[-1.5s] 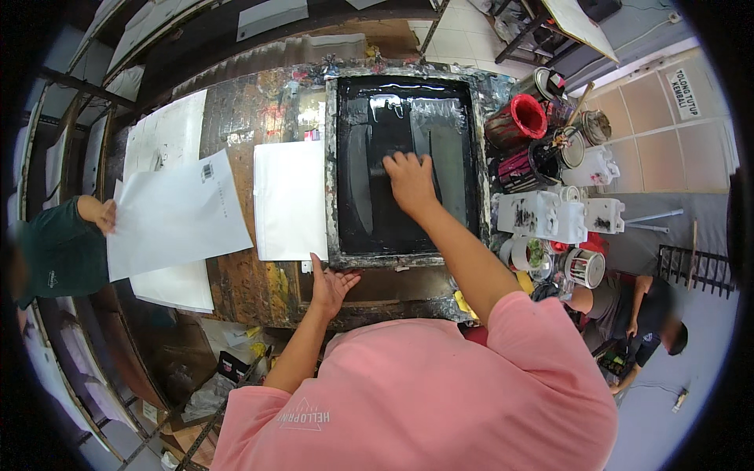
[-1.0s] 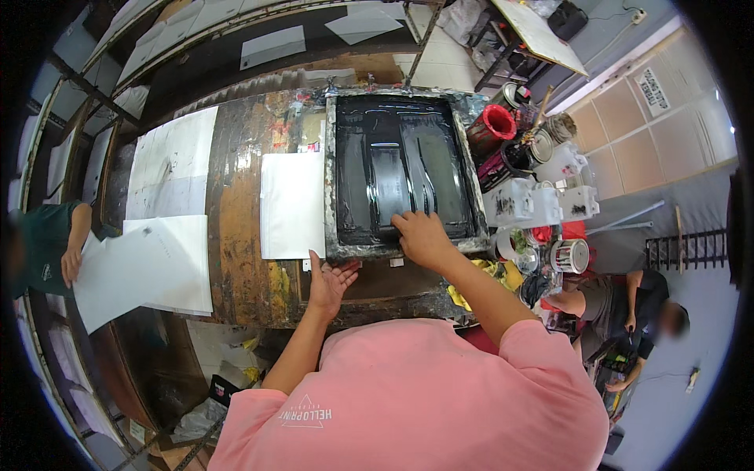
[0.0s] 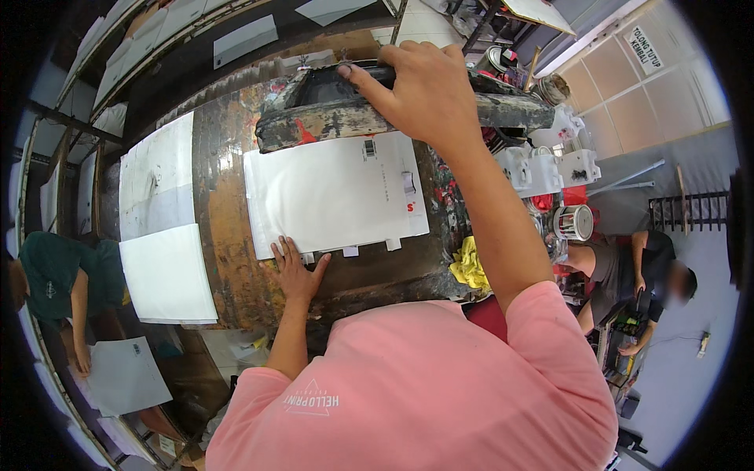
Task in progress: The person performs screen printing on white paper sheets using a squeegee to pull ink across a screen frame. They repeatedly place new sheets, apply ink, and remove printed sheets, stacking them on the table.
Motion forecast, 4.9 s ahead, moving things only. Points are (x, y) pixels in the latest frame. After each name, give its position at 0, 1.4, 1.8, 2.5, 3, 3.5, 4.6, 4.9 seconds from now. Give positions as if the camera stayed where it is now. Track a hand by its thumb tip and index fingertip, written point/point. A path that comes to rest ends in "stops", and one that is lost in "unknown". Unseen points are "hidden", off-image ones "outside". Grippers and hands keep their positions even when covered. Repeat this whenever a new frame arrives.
ink-stained screen printing frame: (395, 104) (406, 105) (402, 108) (393, 102) (385, 147) (385, 151) stops
small black squeegee: (389, 74) (383, 71) (388, 82) (390, 71) (393, 185) (369, 93) (390, 183) (375, 127)
white paper sheet: (337, 195) (144, 366) stops
white paper sheet: hidden (352, 200) (336, 199) (333, 190) (281, 200) stops
left hand: (327, 256)/(286, 237) (392, 212)/(385, 206) (386, 224)/(376, 205) (375, 236)/(361, 211) (297, 243)/(335, 240) (311, 253)/(338, 249) (316, 246)/(342, 249) (315, 247)/(340, 247)
right hand: (348, 80)/(387, 65) (341, 74)/(376, 56) (348, 90)/(388, 78) (350, 75)/(378, 53) (395, 187)/(384, 170) (366, 106)/(360, 94) (384, 196)/(373, 181) (371, 143)/(364, 129)

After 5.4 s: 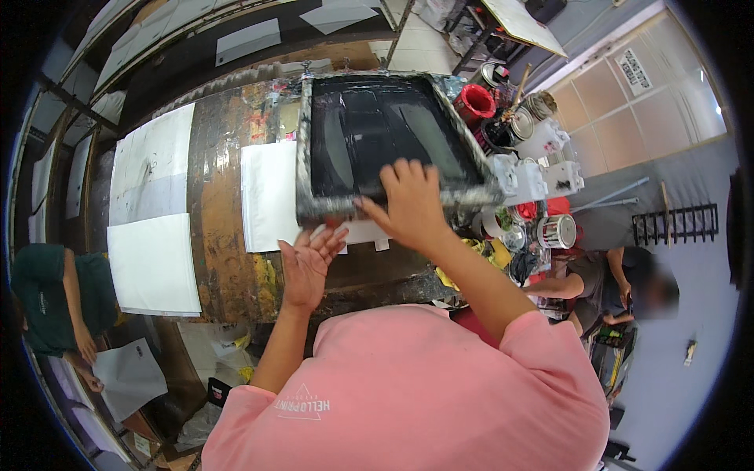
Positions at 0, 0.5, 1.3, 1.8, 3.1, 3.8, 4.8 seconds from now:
ink-stained screen printing frame: (389, 146) (398, 114) (395, 116) (394, 111) (393, 134) (377, 162) (391, 126)
small black squeegee: (395, 188) (387, 103) (391, 97) (384, 86) (393, 126) (382, 209) (393, 135)
white paper sheet: (273, 198) (328, 202) (287, 199) (112, 258) stops
white paper sheet: hidden hidden hidden (335, 201) (317, 194) (275, 201) (275, 201)
left hand: (280, 237)/(324, 220) (310, 255)/(276, 235) (248, 232)/(224, 223) (366, 237)/(357, 214) (375, 236)/(362, 202) (299, 239)/(331, 252) (303, 214)/(327, 186)
right hand: (362, 201)/(387, 180) (351, 109)/(389, 97) (358, 98)/(393, 88) (349, 90)/(386, 78) (362, 136)/(393, 121) (376, 217)/(369, 204) (365, 139)/(393, 126)

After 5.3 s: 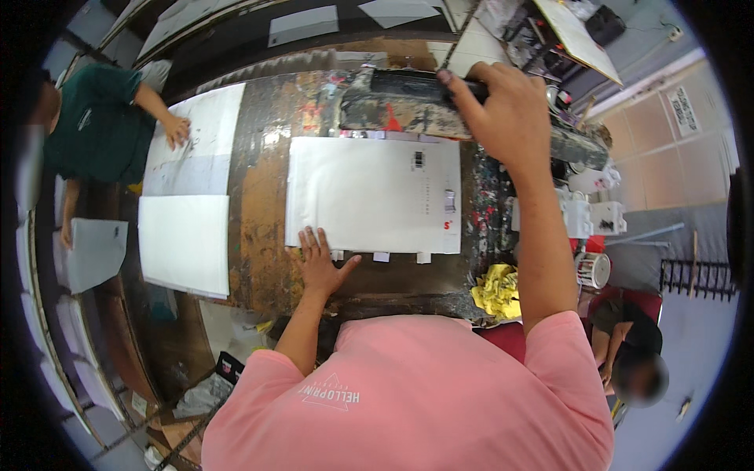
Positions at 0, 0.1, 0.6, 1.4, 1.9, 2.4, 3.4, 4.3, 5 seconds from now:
ink-stained screen printing frame: (465, 111) (464, 108) (466, 130) (474, 112) (472, 108) (471, 118) (431, 169) (430, 164) (453, 126)
small black squeegee: (477, 88) (479, 84) (467, 112) (462, 81) (472, 71) (468, 84) (431, 236) (440, 219) (473, 112)
white paper sheet: (372, 195) (373, 196) (354, 196) (105, 239) stops
white paper sheet: hidden hidden hidden (374, 201) (368, 196) (372, 196) (321, 192) (321, 192) (369, 196)
left hand: (357, 260)/(318, 230) (360, 259)/(319, 228) (292, 214)/(269, 195) (349, 138)/(347, 128) (341, 148)/(335, 138) (410, 244)/(400, 216) (333, 237)/(365, 248) (346, 244)/(370, 243) (357, 255)/(320, 230)
right hand: (442, 82)/(472, 80) (444, 76)/(472, 72) (436, 107)/(468, 104) (433, 75)/(463, 74) (445, 61)/(458, 57) (435, 80)/(461, 67) (430, 247)/(422, 230) (432, 230)/(433, 212) (441, 108)/(470, 101)

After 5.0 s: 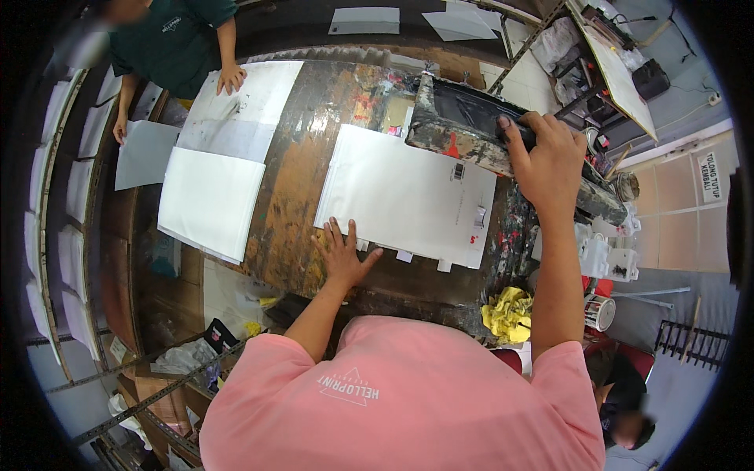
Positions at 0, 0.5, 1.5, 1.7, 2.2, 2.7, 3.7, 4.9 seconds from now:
ink-stained screen printing frame: (507, 144) (515, 143) (527, 147) (529, 149) (525, 153) (523, 148) (471, 180) (466, 183)
small black squeegee: (527, 134) (525, 127) (521, 115) (519, 113) (517, 131) (519, 117) (482, 138) (456, 240)
white paper sheet: (406, 195) (406, 196) (169, 103) stops
white paper sheet: hidden hidden (410, 200) (401, 198) (405, 200) (403, 199) (359, 182) (359, 182)
left hand: (380, 251)/(349, 219) (385, 221)/(361, 195) (459, 250)/(452, 229) (453, 246)/(445, 228) (455, 237)/(453, 224) (430, 252)/(429, 226) (372, 233)/(393, 246) (374, 234)/(391, 254)
right hand: (500, 124)/(525, 125) (501, 118)/(524, 118) (495, 106)/(520, 110) (496, 104)/(521, 106) (492, 122)/(519, 121) (497, 111)/(520, 110) (476, 143)/(472, 131) (448, 243)/(446, 226)

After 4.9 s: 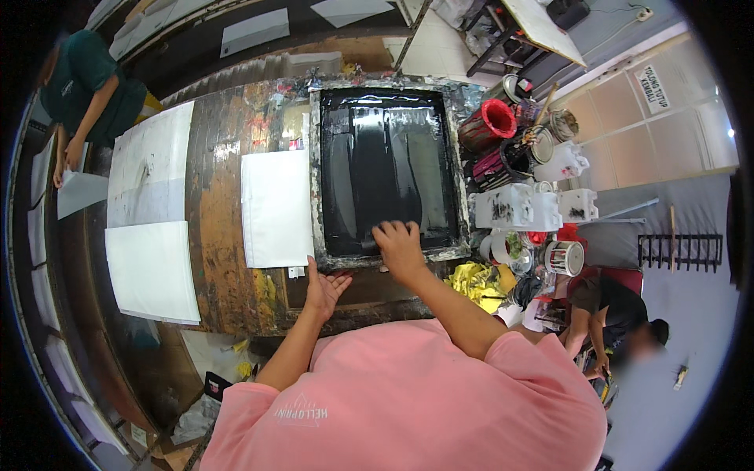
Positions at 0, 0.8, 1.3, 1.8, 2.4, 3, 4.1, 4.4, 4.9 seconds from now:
ink-stained screen printing frame: (386, 172) (383, 170) (397, 138) (404, 129) (420, 137) (428, 137) (430, 138) (420, 140) (405, 142)
small black squeegee: (391, 235) (401, 231) (416, 130) (417, 111) (413, 113) (401, 107) (401, 105) (401, 109) (424, 116)
white paper sheet: (277, 210) (277, 210) (327, 205) (317, 203) (86, 189) stops
white paper sheet: hidden hidden hidden hidden (345, 201) (327, 212) (326, 214) (328, 209) (326, 200)
left hand: (307, 255)/(334, 265) (309, 267)/(339, 252) (265, 240)/(251, 234) (233, 218)/(231, 224) (396, 240)/(385, 231) (377, 233)/(373, 229) (375, 255)/(363, 227) (376, 256)/(366, 226) (384, 252)/(374, 222)
right hand: (383, 240)/(376, 225) (380, 239)/(399, 216) (380, 135)/(413, 113) (376, 110)/(416, 102) (372, 118)/(413, 98) (366, 109)/(407, 96) (364, 111)/(401, 90) (364, 113)/(404, 92) (391, 117)/(423, 103)

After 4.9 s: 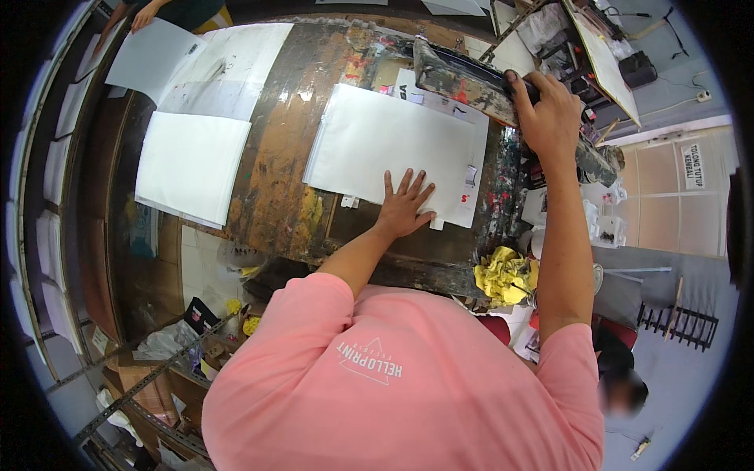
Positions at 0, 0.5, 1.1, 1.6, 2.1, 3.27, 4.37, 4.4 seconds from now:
ink-stained screen printing frame: (509, 104) (504, 108) (477, 134) (451, 148) (460, 142) (513, 92) (524, 112) (521, 115)
small black squeegee: (530, 89) (522, 102) (474, 172) (449, 177) (456, 163) (529, 79) (510, 95) (505, 104)
white paper sheet: (391, 153) (395, 154) (351, 140) (351, 140) (351, 140) (405, 153) (345, 55) (345, 55)
left hand: (434, 215)/(432, 185) (432, 214)/(430, 184) (360, 172)/(396, 180) (360, 189)/(373, 217) (364, 188)/(385, 208) (388, 180)/(353, 149) (434, 167)/(424, 135) (414, 159)/(417, 132)
right hand: (509, 79)/(529, 82) (500, 93)/(520, 93) (462, 177)/(475, 152) (440, 182)/(438, 167) (444, 170)/(447, 157) (506, 66)/(529, 72) (486, 83)/(513, 87) (482, 96)/(509, 95)

